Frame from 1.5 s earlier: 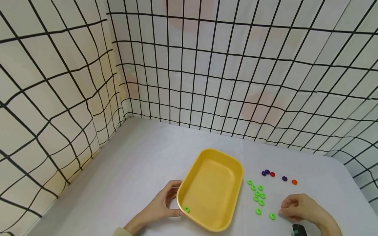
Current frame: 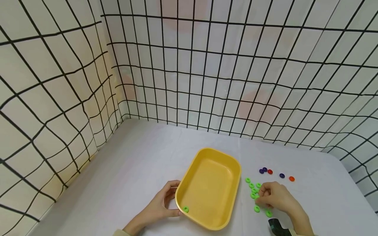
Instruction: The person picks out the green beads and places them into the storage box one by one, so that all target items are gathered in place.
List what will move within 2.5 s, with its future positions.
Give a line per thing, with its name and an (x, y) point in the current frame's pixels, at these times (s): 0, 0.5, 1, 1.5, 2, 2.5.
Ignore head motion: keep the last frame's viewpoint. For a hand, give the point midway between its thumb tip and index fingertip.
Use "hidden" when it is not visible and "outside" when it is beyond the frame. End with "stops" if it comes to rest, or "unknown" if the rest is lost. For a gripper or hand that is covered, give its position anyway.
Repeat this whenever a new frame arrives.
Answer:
green ring bead: (256, 201) (235, 163) (199, 171) (192, 180) (190, 192) (190, 190)
right hand: (260, 199) (238, 165) (204, 171) (198, 180) (194, 189) (195, 186)

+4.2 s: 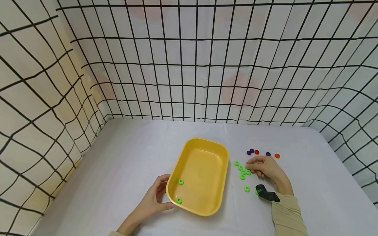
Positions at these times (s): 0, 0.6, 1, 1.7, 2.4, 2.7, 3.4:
green ring bead: (247, 166) (248, 162) (243, 151) (215, 166) (185, 181) stops
right hand: (249, 165) (250, 161) (245, 149) (190, 169) (190, 178) (190, 177) (219, 142)

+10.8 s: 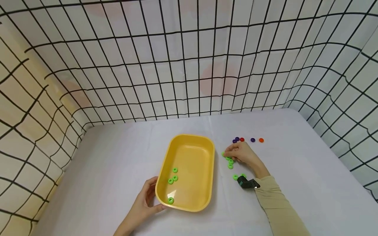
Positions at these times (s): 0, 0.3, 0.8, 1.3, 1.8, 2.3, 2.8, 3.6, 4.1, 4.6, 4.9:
green ring bead: (224, 155) (224, 153) (221, 141) (175, 145) (174, 162) stops
right hand: (227, 153) (227, 152) (223, 140) (182, 145) (178, 160) (178, 162) (177, 160) (202, 136) (226, 147) (229, 155) (230, 155)

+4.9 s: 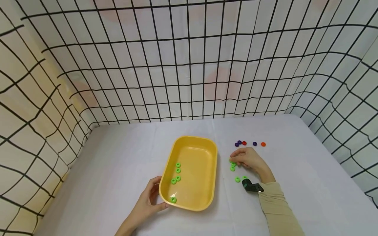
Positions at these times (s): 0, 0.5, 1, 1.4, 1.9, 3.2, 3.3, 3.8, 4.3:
green ring bead: (231, 161) (231, 161) (231, 160) (231, 157) hidden (179, 162) stops
right hand: (232, 158) (233, 158) (233, 158) (233, 154) (218, 137) (183, 159) (183, 160) (184, 159) (188, 141)

